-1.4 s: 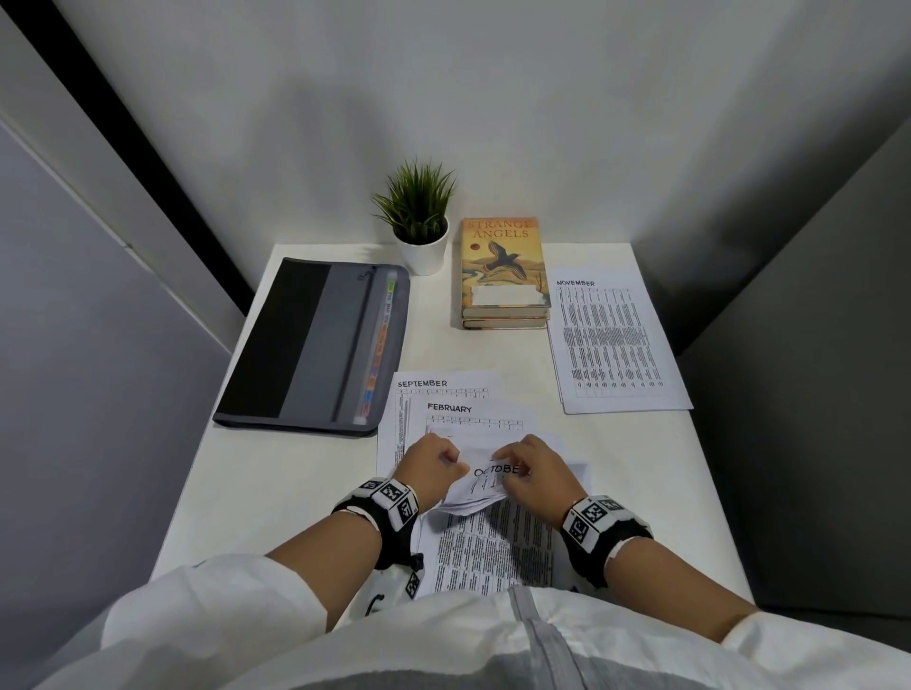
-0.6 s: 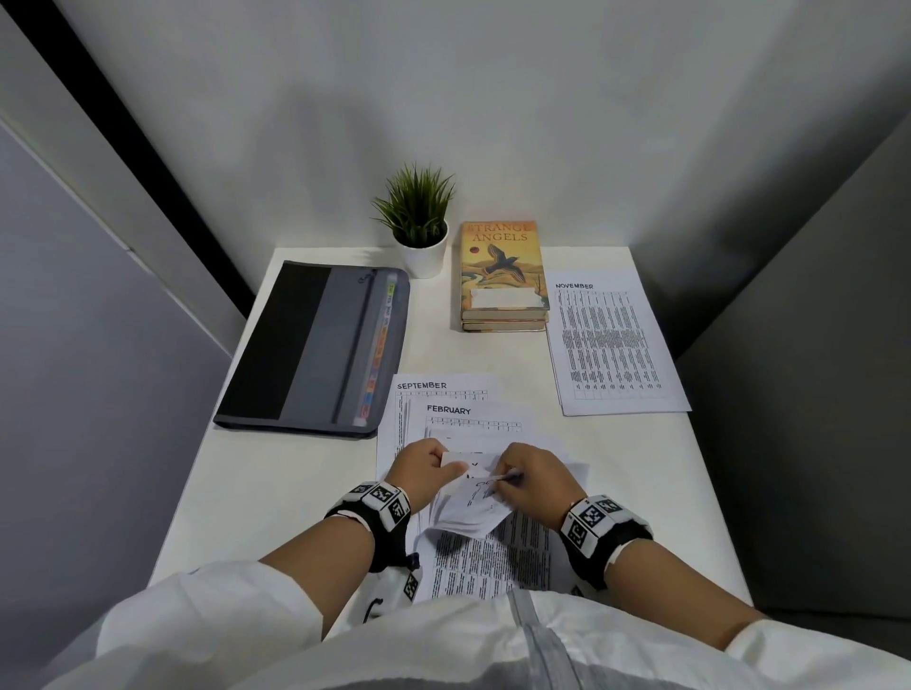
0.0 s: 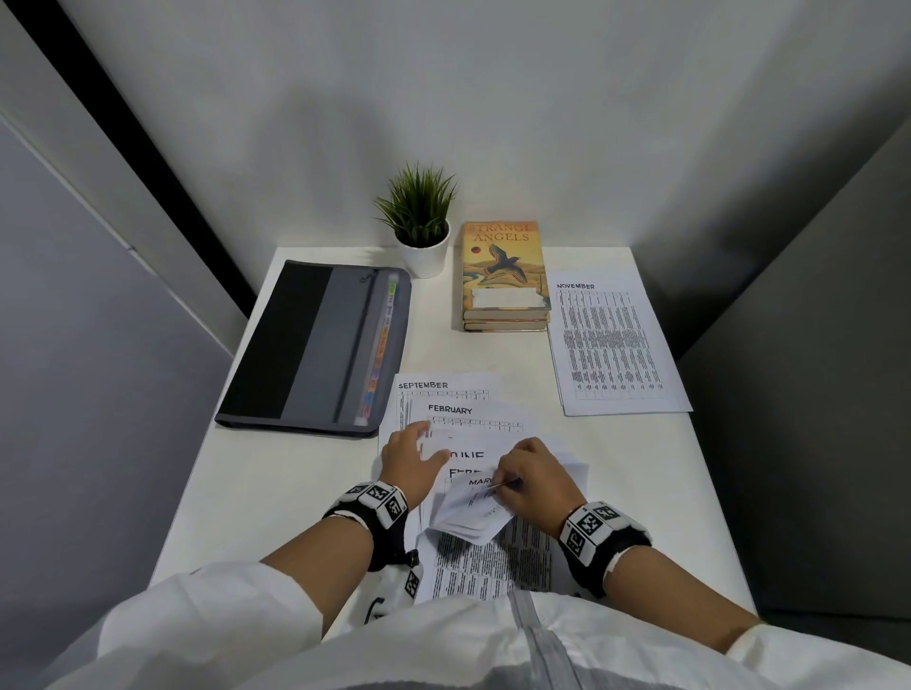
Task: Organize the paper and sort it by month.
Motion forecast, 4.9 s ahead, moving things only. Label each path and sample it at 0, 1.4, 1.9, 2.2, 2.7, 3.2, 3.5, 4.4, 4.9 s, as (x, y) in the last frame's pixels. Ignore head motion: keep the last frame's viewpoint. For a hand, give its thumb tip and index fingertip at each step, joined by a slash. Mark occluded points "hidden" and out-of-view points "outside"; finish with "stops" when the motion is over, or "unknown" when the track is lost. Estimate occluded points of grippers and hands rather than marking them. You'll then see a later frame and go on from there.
left hand: (446, 452)/(433, 428) (451, 443)/(440, 467) (458, 464)/(446, 470) (446, 456)/(426, 470) (445, 455)/(422, 467) (444, 454)/(420, 465) (456, 462)/(436, 471) (452, 457)/(440, 473) (447, 466)/(447, 434)
right hand: (496, 491)/(497, 490) (497, 498)/(498, 495) (496, 503)/(496, 500) (494, 502)/(495, 499) (495, 504)/(495, 501) (498, 508)/(496, 503) (499, 509)/(496, 504) (501, 512)/(497, 505) (497, 501)/(494, 501)

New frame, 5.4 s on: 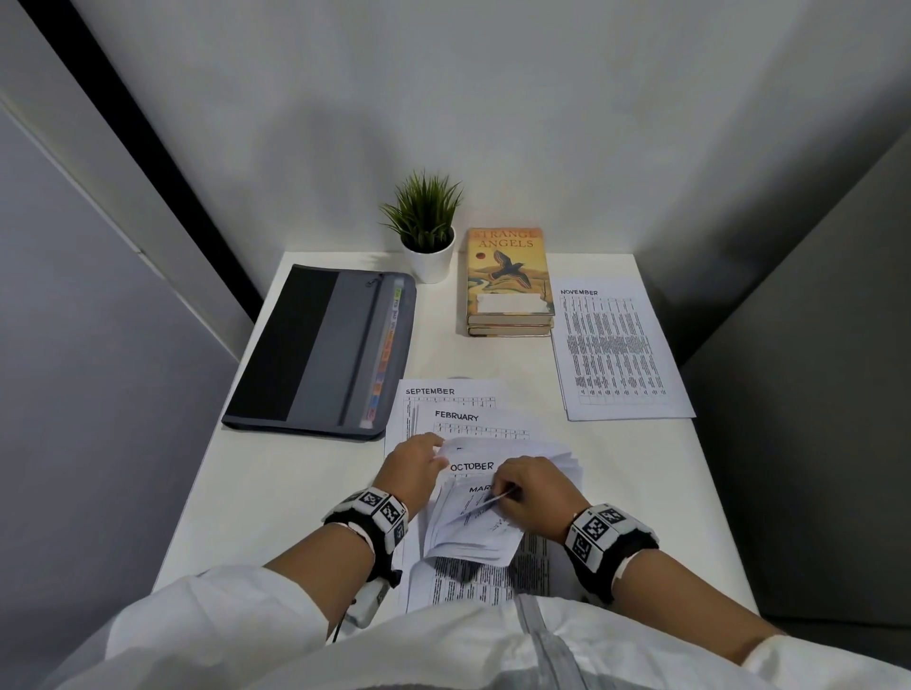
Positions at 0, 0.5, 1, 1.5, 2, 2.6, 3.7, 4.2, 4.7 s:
left hand: (443, 452)/(440, 442) (442, 449)/(441, 453) (449, 460)/(447, 457) (465, 439)/(457, 446) (467, 471)/(463, 472) (448, 456)/(433, 462) (462, 456)/(455, 462) (463, 455)/(451, 467) (465, 461)/(459, 457)
right hand: (500, 501)/(498, 502) (504, 498)/(498, 501) (505, 498)/(498, 498) (497, 493)/(495, 493) (498, 454)/(491, 439) (489, 479)/(486, 467) (497, 485)/(495, 477) stops

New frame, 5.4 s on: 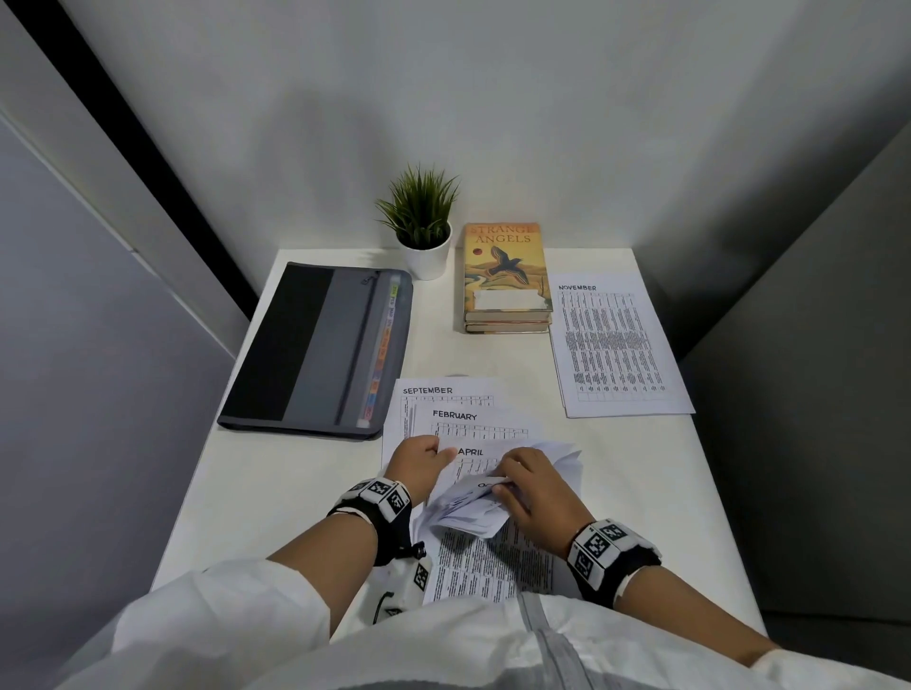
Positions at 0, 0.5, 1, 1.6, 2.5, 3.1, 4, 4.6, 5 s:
October sheets: hidden hidden hidden hidden (496, 545) (495, 530) (523, 297) (514, 345) (495, 310)
left hand: (454, 452)/(433, 464) (454, 449)/(431, 460) (466, 461)/(454, 467) (457, 456)/(435, 462) (462, 452)/(462, 454) (470, 426)/(462, 439) (445, 312)/(435, 281) (440, 352)/(439, 338) (438, 331)/(435, 326)
right hand: (496, 486)/(496, 480) (497, 485)/(497, 481) (496, 486)/(496, 479) (495, 485)/(495, 479) (500, 467)/(494, 463) (497, 441)/(497, 436) (556, 318)/(562, 303) (542, 380)/(549, 368) (547, 396)/(555, 404)

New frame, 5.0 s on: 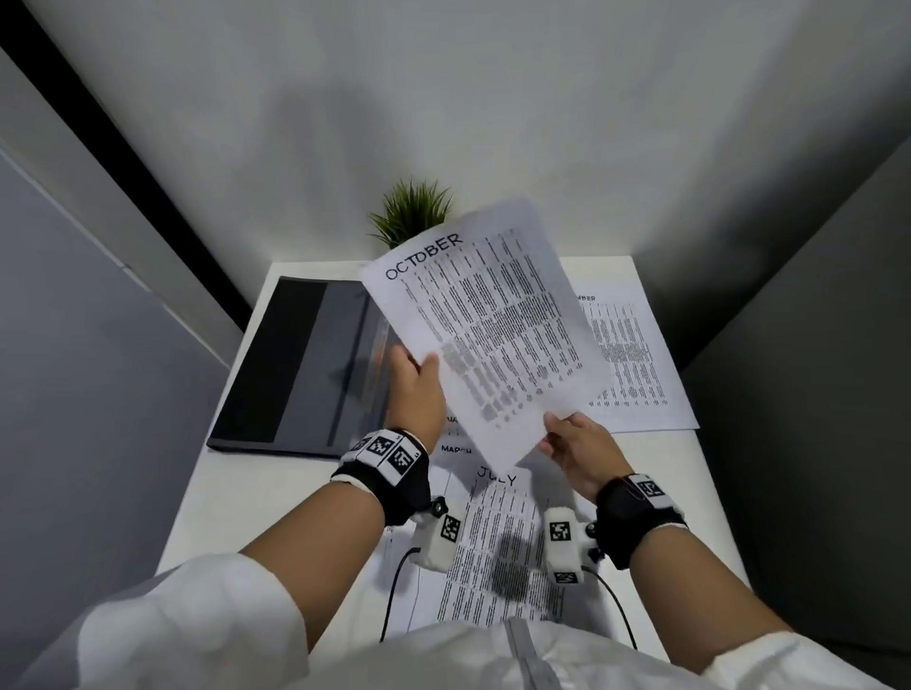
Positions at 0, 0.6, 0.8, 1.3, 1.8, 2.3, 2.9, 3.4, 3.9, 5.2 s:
October sheets: (488, 330) (628, 358) (619, 359) (617, 368) stops
left hand: (429, 352)/(426, 347) (448, 466)/(475, 441) (446, 474)/(475, 445) (453, 470)/(456, 474) (457, 469)/(463, 454) (462, 459)/(468, 467) (450, 482)/(442, 494) (454, 483)/(453, 467) (433, 480)/(438, 460) (462, 491)/(446, 494)
right hand: (545, 416)/(553, 424) (633, 431)/(633, 435) (628, 434)/(629, 441) (514, 450)/(509, 443) (504, 481)/(501, 466) (509, 492)/(504, 478) (512, 487)/(498, 478) (523, 479)/(515, 487) (511, 487)/(514, 510) (513, 500)/(505, 504)

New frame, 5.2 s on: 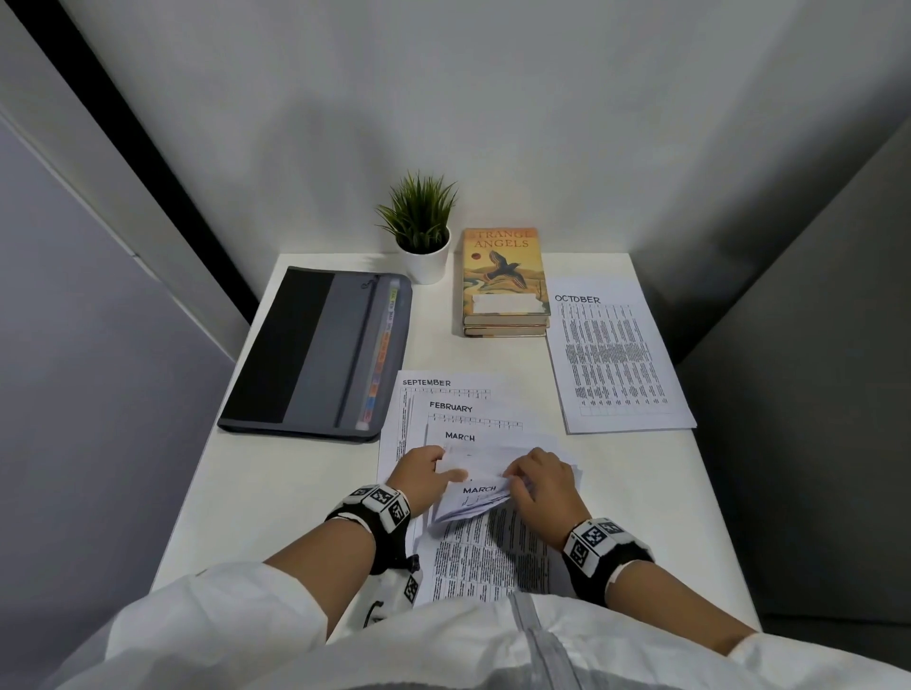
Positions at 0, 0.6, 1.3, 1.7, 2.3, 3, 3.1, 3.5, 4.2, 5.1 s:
left hand: (465, 469)/(449, 472) (465, 474)/(445, 481) (462, 461)/(434, 469) (456, 438)/(456, 461) (457, 448)/(458, 465) (474, 481)/(454, 450) (475, 483)/(455, 452) (453, 462)/(450, 472) (455, 468)/(447, 469) (450, 460)/(443, 475)
right hand: (514, 478)/(506, 482) (514, 475)/(496, 479) (516, 474)/(506, 482) (513, 459)/(505, 451) (501, 473)/(496, 467) (501, 475)/(498, 485) (501, 475)/(499, 483) (503, 467)/(491, 466) (504, 472)/(492, 471) (507, 480)/(507, 489)

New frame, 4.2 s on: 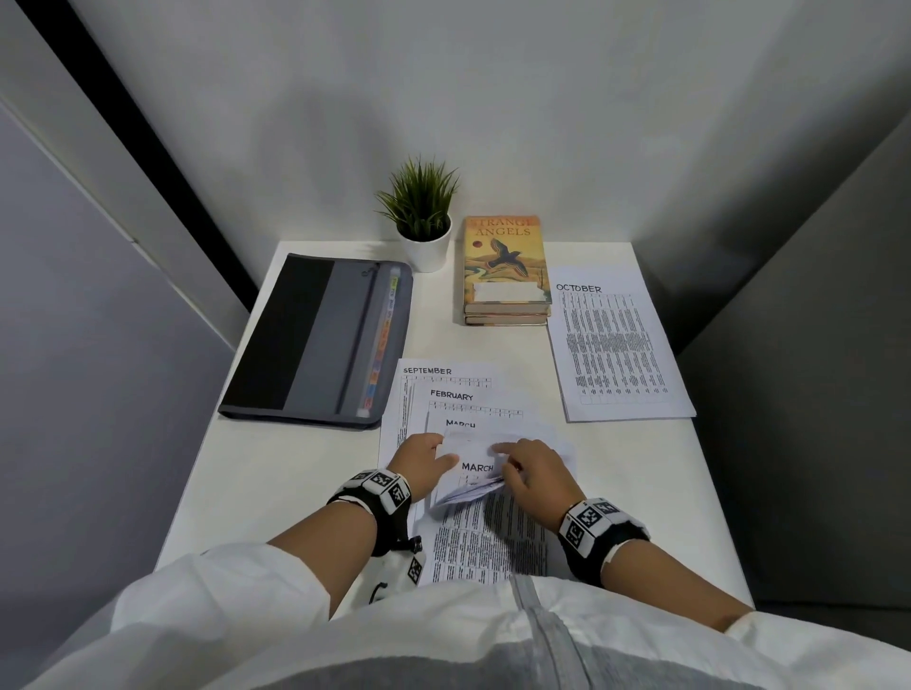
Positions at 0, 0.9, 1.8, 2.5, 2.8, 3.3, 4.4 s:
right hand: (504, 458)/(492, 458) (507, 466)/(508, 475) (511, 466)/(520, 482) (498, 478)/(501, 478) (497, 483)/(502, 481) (500, 487)/(504, 490) (507, 486)/(506, 490)

